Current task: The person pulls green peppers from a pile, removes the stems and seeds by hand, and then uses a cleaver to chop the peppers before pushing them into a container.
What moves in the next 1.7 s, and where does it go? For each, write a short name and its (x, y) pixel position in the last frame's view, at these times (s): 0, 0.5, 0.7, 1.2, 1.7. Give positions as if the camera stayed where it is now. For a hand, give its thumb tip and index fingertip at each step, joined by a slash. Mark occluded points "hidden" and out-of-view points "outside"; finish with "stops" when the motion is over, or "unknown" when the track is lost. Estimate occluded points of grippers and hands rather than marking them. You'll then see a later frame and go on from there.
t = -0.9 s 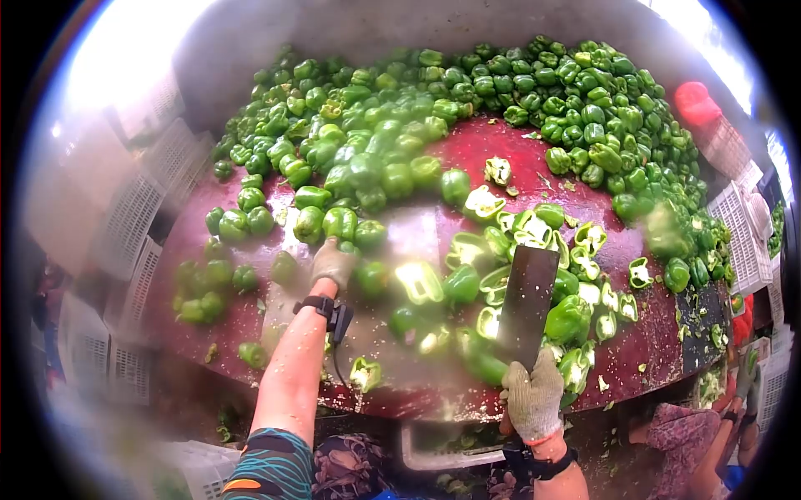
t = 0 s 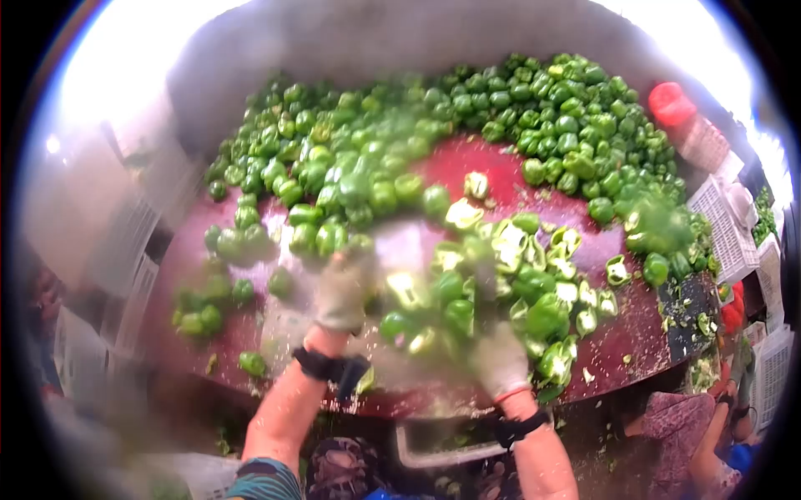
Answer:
cleaver with dark blade: (488, 297) (501, 278) (499, 279) (493, 279) (493, 285)
whole green pepper: (360, 247) (359, 241) (367, 251) (382, 261) (382, 261)
whole green pepper: (355, 187) (355, 187) (355, 187) (356, 188) (362, 217)
left hand: (367, 261)/(367, 243) (371, 244)/(364, 238) (376, 238)/(372, 234) (364, 195)/(358, 178) (373, 227)/(361, 200)
right hand: (482, 343)/(492, 337) (496, 330)/(501, 324) (496, 332)/(501, 326) (494, 326)/(497, 324) (496, 334)/(500, 331)

